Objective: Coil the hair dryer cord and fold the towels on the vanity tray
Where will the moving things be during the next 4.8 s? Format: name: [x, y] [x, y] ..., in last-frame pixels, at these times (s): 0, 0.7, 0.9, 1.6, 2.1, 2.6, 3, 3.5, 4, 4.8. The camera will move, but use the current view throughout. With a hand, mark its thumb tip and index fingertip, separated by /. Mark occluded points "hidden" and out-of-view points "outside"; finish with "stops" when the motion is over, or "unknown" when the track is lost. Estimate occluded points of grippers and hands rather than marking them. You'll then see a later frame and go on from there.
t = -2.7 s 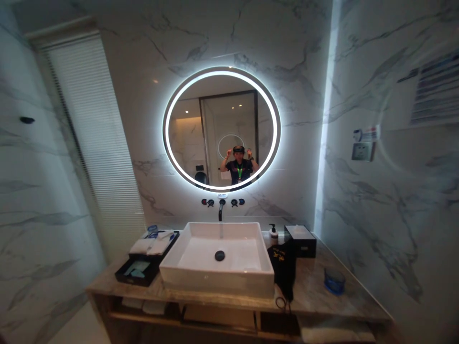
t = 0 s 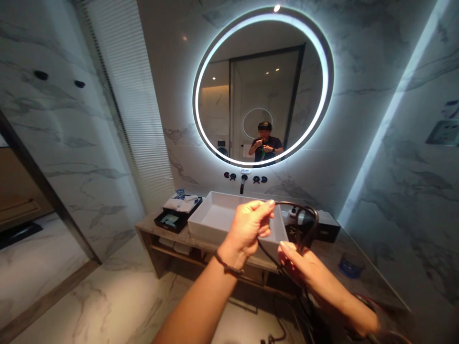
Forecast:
black hair dryer with cord: [307, 287] [307, 329] [322, 322] [318, 283] [317, 322] [292, 287] [311, 271] [306, 294] [290, 307] [233, 294]
left hand: [282, 206]/[272, 222] [298, 225]/[293, 224] [325, 298]/[314, 285] unknown
right hand: [281, 241]/[288, 263] [295, 245]/[306, 269] [306, 230]/[307, 251] [329, 190]/[328, 214] [269, 248]/[267, 244] [298, 209]/[289, 227] [306, 191]/[293, 205] [313, 191]/[304, 203] [308, 184]/[316, 207] [296, 223]/[287, 219]

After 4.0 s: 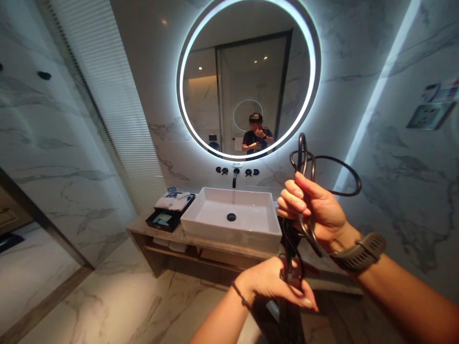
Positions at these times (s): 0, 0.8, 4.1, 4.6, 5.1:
black hair dryer with cord: [281, 301] [225, 291] hidden [324, 280] [298, 259]
black drawstring pouch: [294, 232] [294, 232] [314, 235] [290, 287] [263, 315]
left hand: [301, 296]/[314, 294] [239, 256]/[236, 254] [307, 230]/[311, 227] [299, 254]/[305, 254] [280, 271]/[292, 272]
right hand: [295, 174]/[304, 198] [286, 215]/[276, 212] unknown

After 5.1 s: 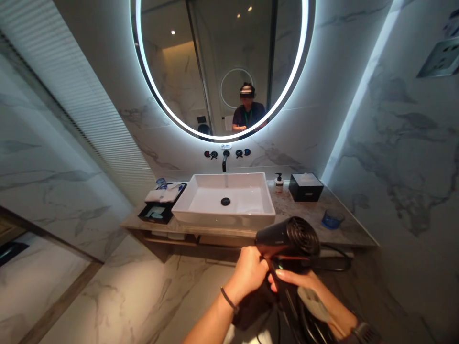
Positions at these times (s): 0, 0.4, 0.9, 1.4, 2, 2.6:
black hair dryer with cord: [288, 247] [310, 240] [292, 251] [307, 250] [280, 257] [271, 293]
black drawstring pouch: [255, 304] [259, 274] [261, 295] [258, 281] [263, 303] [252, 302]
left hand: [270, 260]/[284, 259] [233, 283]/[239, 278] [241, 269]/[250, 266] [248, 260]/[256, 260] [250, 253]/[257, 254] [259, 263]/[263, 258]
right hand: [278, 270]/[274, 277] [289, 264]/[286, 265] [279, 273]/[277, 281] [301, 266]/[301, 267] [307, 272]/[304, 265] [292, 290]/[279, 282]

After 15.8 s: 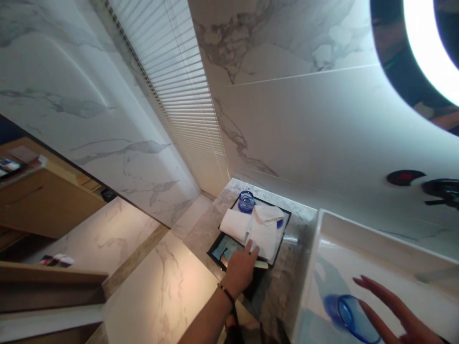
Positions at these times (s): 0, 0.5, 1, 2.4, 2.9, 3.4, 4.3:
pale yellow comb: [260, 264] [256, 265] [196, 201] [151, 120] [168, 127] [173, 142] [181, 161]
white hand towel: [265, 229] [261, 239] [227, 203] [154, 152] [185, 165] [174, 168] [198, 181]
left hand: [249, 265]/[257, 250] [247, 262]/[250, 262] [194, 204]/[199, 207] [153, 133]/[158, 135] [166, 142]/[176, 132] [174, 156]/[185, 150] [181, 170]/[187, 174]

